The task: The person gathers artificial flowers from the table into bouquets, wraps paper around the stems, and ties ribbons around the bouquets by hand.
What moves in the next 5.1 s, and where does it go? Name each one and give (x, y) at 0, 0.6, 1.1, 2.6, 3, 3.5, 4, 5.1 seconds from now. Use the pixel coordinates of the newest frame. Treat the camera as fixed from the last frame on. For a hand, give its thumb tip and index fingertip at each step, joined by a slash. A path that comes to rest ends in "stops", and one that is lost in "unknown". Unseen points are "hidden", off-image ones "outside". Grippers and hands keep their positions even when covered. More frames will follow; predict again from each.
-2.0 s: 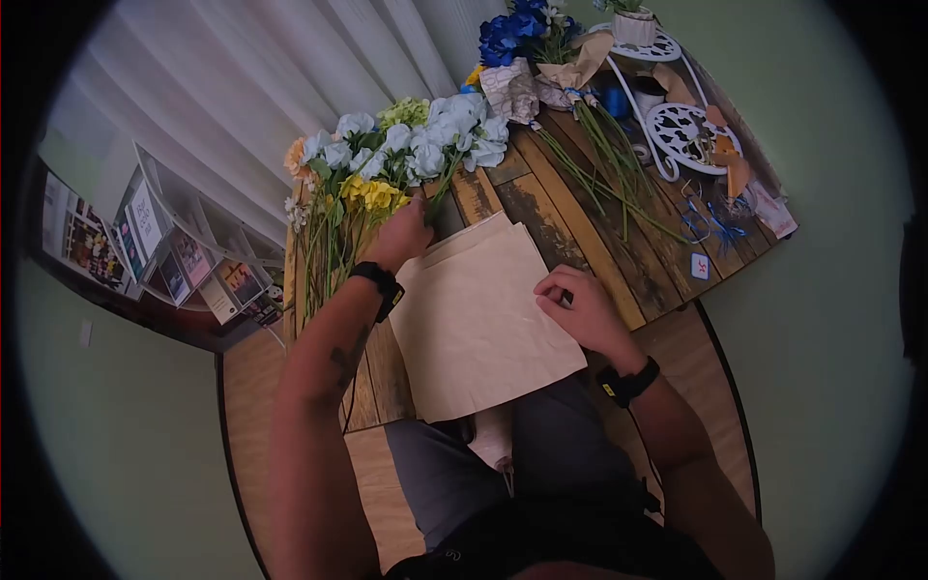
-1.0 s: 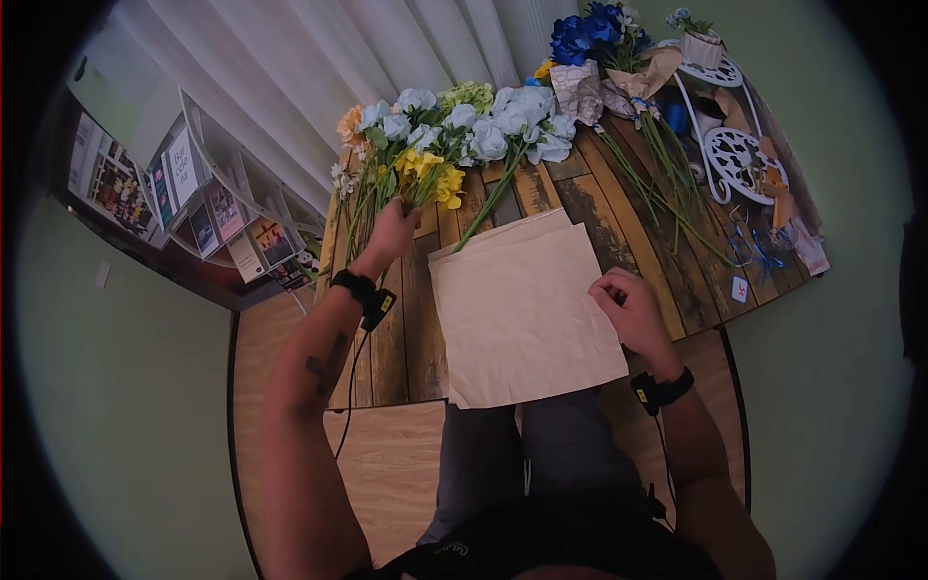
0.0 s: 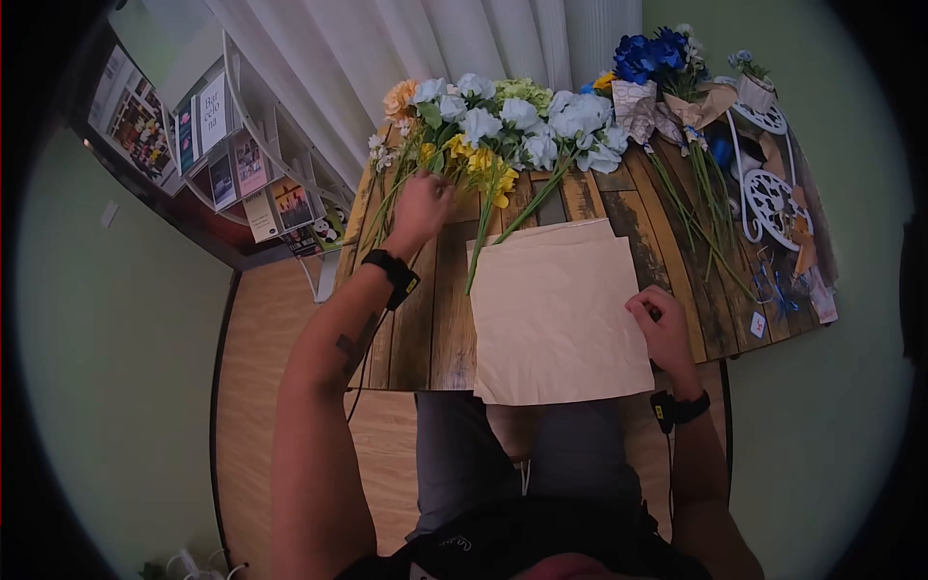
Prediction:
white daisy stem: (380, 154) (377, 160) (366, 153) (253, 86) (340, 126) (364, 123) (263, 127) (654, 259)
white daisy stem: hidden hidden hidden (232, 85) (348, 111) (394, 152) stops
left hand: (451, 190)/(448, 182) (381, 203)/(382, 198) (375, 207)/(373, 206) (285, 235)/(271, 209) (320, 209)/(318, 193) (342, 207)/(338, 195) (297, 296)/(289, 269) (497, 461)/(497, 452)
right hand: (634, 304)/(636, 308) (633, 304)/(632, 307) (633, 302)/(634, 309) (637, 307)/(638, 312) (635, 307)/(637, 311) (635, 304)/(637, 308) (650, 296)/(645, 297) (620, 331)/(600, 330)

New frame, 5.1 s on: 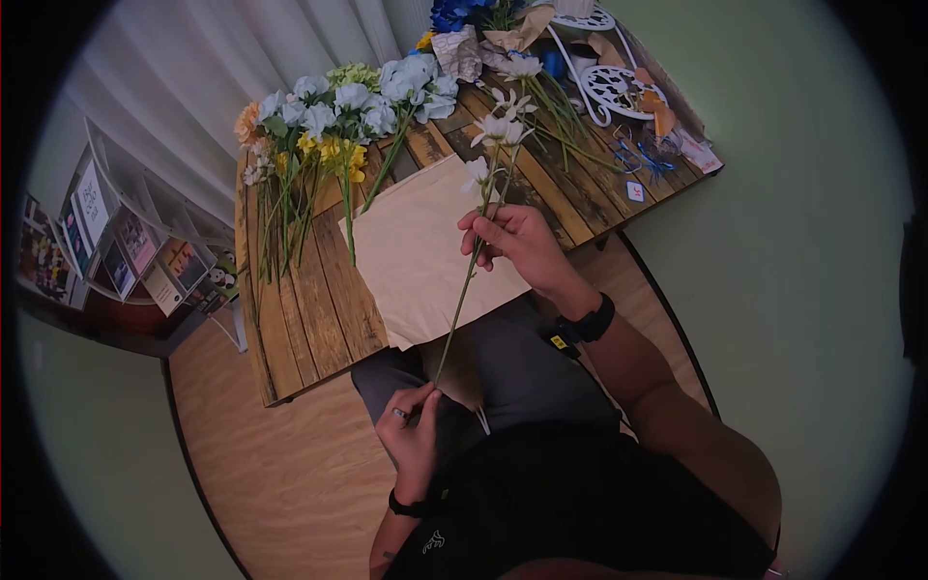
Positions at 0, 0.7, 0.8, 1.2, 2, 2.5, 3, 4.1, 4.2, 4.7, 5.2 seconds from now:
light blue rose bunch: (416, 93) (416, 93) (416, 93) (416, 93) (352, 40) (356, 195) (389, 341) (365, 342) (375, 346) (405, 382) (417, 370)
white daisy stem: (493, 159) (558, 159) (559, 157) (560, 152) (562, 148) (530, 86) (443, 206) (643, 138) (645, 119) (393, 315) (381, 323)
left hand: (435, 396)/(430, 387) (378, 167)/(374, 168) (372, 164)/(369, 166) (362, 165)/(358, 168) (302, 132)/(299, 138) (338, 370)/(337, 349) (398, 424)/(362, 390) (380, 403)/(383, 400) (387, 409)/(387, 403) (410, 428)/(399, 405) (408, 421)/(395, 403)
right hand: (477, 223)/(462, 233) (543, 188)/(531, 194) (544, 189)/(531, 193) (544, 190)/(531, 195) (546, 188)/(533, 195) (486, 194)/(465, 207) (426, 404)/(414, 343) (657, 107)/(641, 138) (660, 72)/(641, 99) (451, 227)/(447, 245) (407, 313)/(411, 325)

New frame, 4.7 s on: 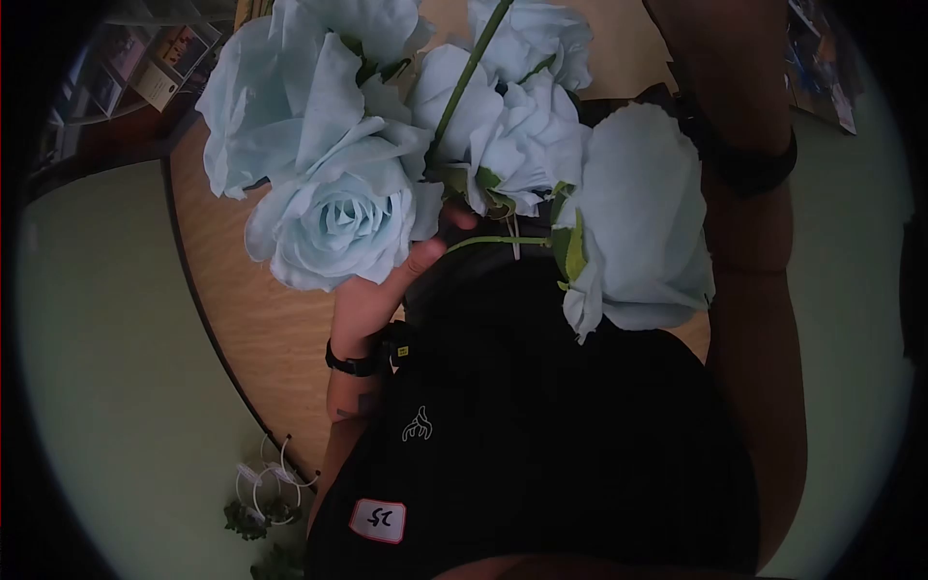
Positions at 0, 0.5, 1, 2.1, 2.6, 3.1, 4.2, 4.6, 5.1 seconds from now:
light blue rose bunch: (450, 167) (473, 154) (441, 154) (399, 183) (306, 292) (280, 273) outside outside outside
white daisy stem: (486, 43) (457, 50) outside (641, 71) (488, 291) (428, 284) outside hidden hidden
left hand: (448, 244)/(433, 201) (445, 230)/(427, 196) (437, 257)/(438, 217) (444, 239)/(440, 189) (372, 339)/(335, 300) (420, 303)/(378, 258) (541, 174)/(548, 162) outside outside
right hand: outside (522, 43)/(511, 71) (490, 81)/(501, 59) (648, 126)/(554, 36) (456, 228)/(414, 248) (433, 334)/(381, 288) (683, 25)/(645, 34) outside outside

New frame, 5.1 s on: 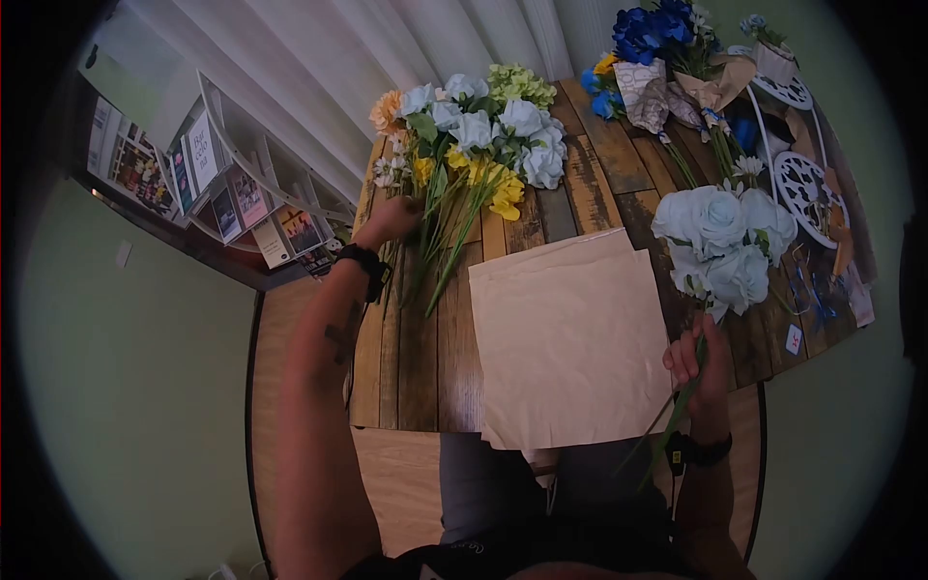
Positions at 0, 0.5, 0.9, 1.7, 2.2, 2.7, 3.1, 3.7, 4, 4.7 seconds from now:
light blue rose bunch: (721, 254) (719, 253) (722, 253) (722, 252) (719, 250) (720, 251) (720, 252) (725, 257) (729, 260) (698, 376)
white daisy stem: (747, 174) (746, 175) (750, 173) (750, 173) (744, 171) (743, 173) (745, 174) (758, 183) (764, 188) (863, 150)
peach rose stem: (399, 142) (399, 142) (399, 142) (399, 142) (399, 142) (399, 142) (413, 112) (383, 60) (245, 12) (167, 359)
light blue rose bunch with leaves: (439, 104) (437, 106) (456, 88) (473, 101) stops
left hand: (419, 211)/(420, 204) (428, 196)/(422, 196) (447, 190)/(436, 178) (435, 171)/(421, 157) (397, 199)/(386, 183) (388, 202)/(371, 181) (407, 208)/(397, 197) (335, 160)/(341, 165) (271, 270)/(276, 251) (272, 476)/(291, 458)
right hand: (711, 316)/(698, 335) (711, 317)/(697, 334) (712, 317)/(698, 333) (712, 319)/(698, 333) (709, 318)/(696, 332) (709, 317)/(696, 330) (710, 318)/(698, 332) (711, 318)/(699, 334) (710, 320)/(699, 335) (624, 476)/(598, 490)

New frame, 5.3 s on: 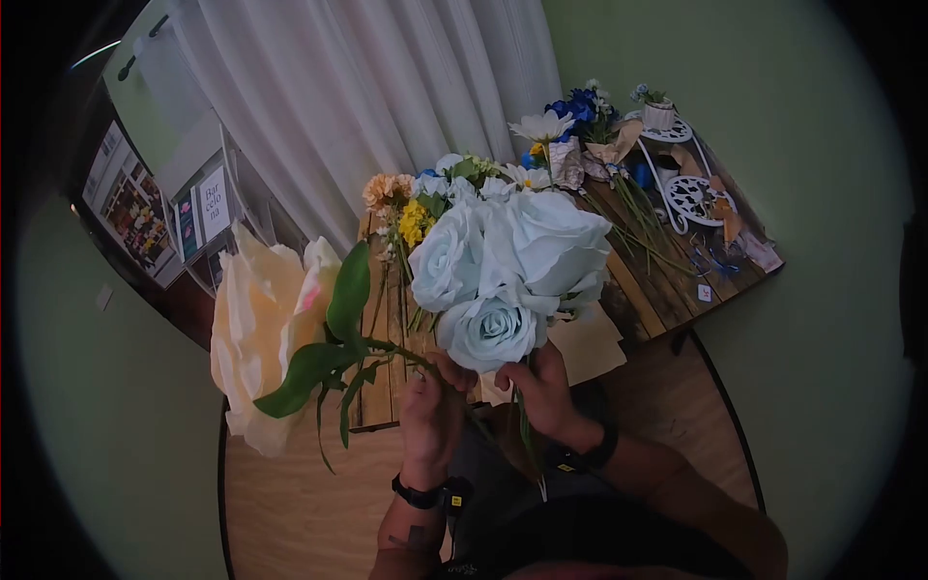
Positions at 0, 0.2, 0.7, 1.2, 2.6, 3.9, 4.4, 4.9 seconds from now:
light blue rose bunch: (508, 273) (491, 296) (514, 299) (574, 289) (658, 247) stops
white daisy stem: (536, 152) (511, 168) (565, 164) (625, 171) (672, 193) (677, 195) stops
peach rose stem: (278, 341) (292, 313) (381, 229) (434, 238) (419, 204) stops
yellow hydrangea stem: (475, 241) (475, 241) (475, 241) (475, 241) (475, 241) (475, 241) (475, 241) (428, 221)
yellow hydrangea stem: (413, 222) (413, 222) (413, 222) (413, 222) (413, 222) (413, 222) (433, 228) (418, 180)
light blue rose bunch with leaves: (444, 180) (444, 180) (444, 180) (444, 180) (444, 180) (462, 185) (455, 194) (455, 194)
left hand: (426, 368)/(446, 373) (455, 369)/(456, 340) (488, 383)/(485, 355) (529, 386)/(533, 372) (428, 258)/(421, 256) (427, 247)/(436, 243) (419, 255)/(423, 236) (365, 201)/(366, 198)
right hand: (501, 362)/(497, 343) (491, 373)/(486, 344) (500, 387)/(492, 359) (546, 373)/(546, 345) (647, 289)/(642, 296) stops

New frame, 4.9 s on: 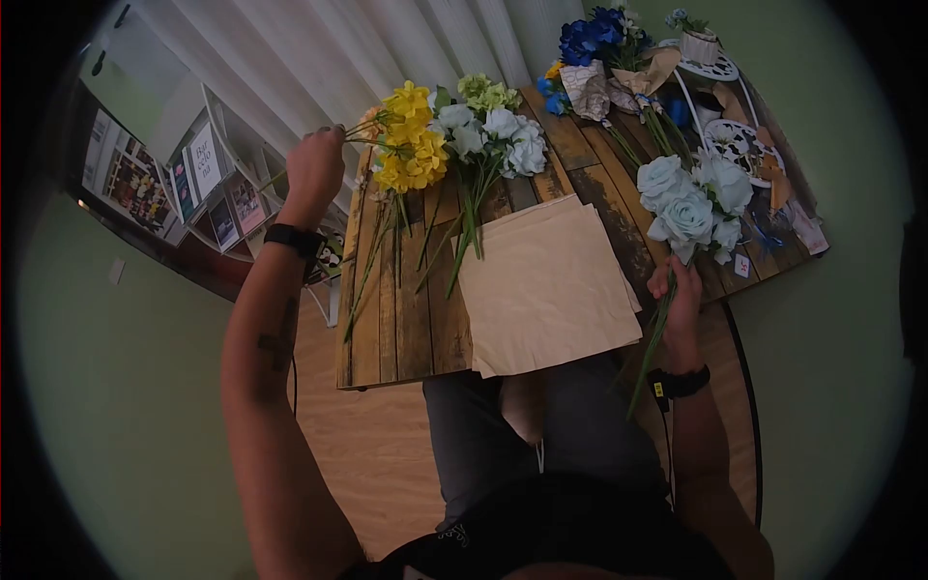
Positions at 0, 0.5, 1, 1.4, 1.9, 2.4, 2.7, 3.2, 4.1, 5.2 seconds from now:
light blue rose bunch: (692, 207) (694, 197) (586, 232) (599, 242) (611, 218) (586, 223) (586, 235) (584, 244) (484, 179) (489, 263)
white daisy stem: (728, 149) (727, 100) (675, 87) (673, 87) (665, 103) (646, 114) (645, 112) (680, 117) (495, 89) (596, 88)
yellow hydrangea stem: (415, 159) (355, 95) (394, 134) (394, 141) (359, 247) (380, 221) (369, 271) (327, 321) (502, 331) (634, 273)
yellow hydrangea stem: (405, 113) (285, 99) (392, 215) (460, 271) (503, 267) (488, 274) (485, 280) (451, 261) hidden (430, 305)
left hand: (333, 146)/(336, 143) (296, 197)/(316, 190) (426, 334)/(434, 329) (493, 371)/(493, 356) (449, 344)/(447, 307) (445, 327)/(430, 282) (440, 322)/(443, 284) (426, 323)/(411, 306) (513, 386)/(506, 344) (464, 371)/(456, 355)
right hand: (674, 257)/(669, 264) (663, 266)/(654, 278) (523, 326)/(520, 297) (514, 361)/(504, 330) (525, 336)/(521, 340) (517, 323)/(511, 352) (507, 362)/(500, 372) (511, 332)/(504, 330) (501, 368)/(493, 332) (520, 350)/(538, 365)

